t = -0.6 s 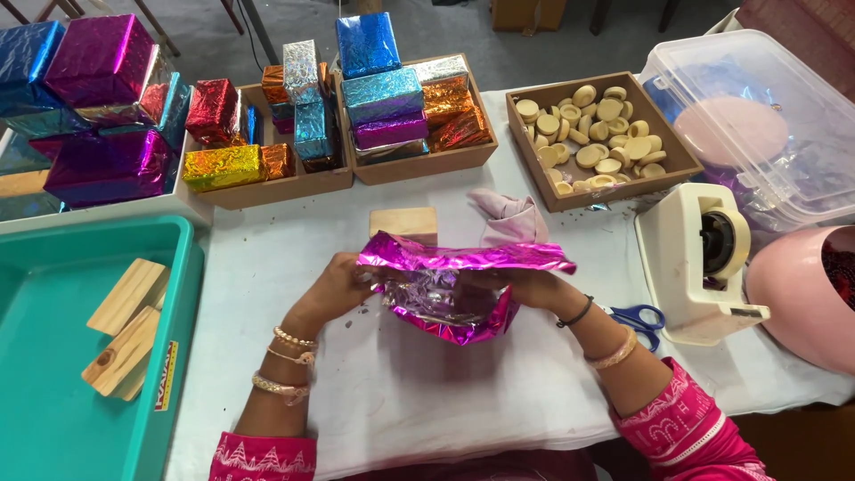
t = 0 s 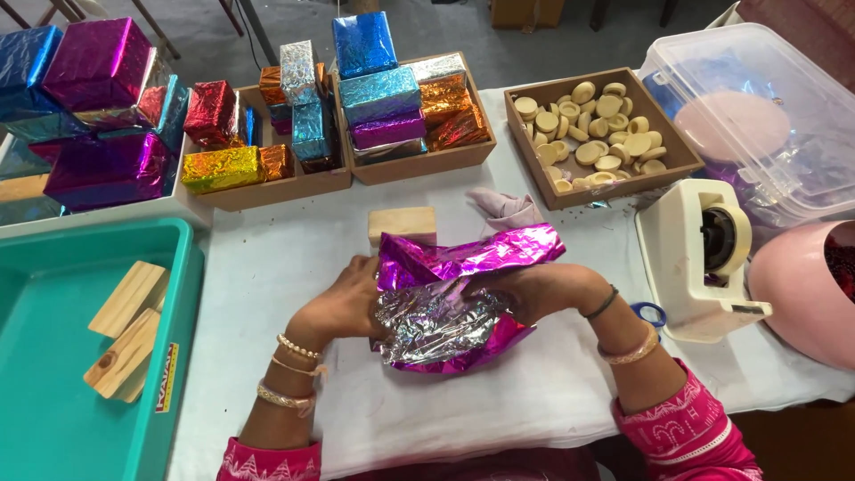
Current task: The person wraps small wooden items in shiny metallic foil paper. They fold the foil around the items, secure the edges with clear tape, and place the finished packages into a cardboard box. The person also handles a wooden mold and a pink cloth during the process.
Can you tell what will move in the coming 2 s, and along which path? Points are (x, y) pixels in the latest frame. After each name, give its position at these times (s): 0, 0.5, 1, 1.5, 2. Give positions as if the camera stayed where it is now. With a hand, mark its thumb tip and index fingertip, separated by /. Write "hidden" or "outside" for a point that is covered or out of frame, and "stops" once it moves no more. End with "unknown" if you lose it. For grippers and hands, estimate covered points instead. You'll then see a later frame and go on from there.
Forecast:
left hand: (390, 339)/(409, 277) (416, 331)/(431, 296) (434, 301)/(445, 273) (433, 297)/(439, 271) (456, 312)/(466, 274)
right hand: (512, 324)/(460, 296) (486, 310)/(474, 294) (461, 375)/(453, 361) (431, 407)/(396, 365) (502, 371)/(495, 344)

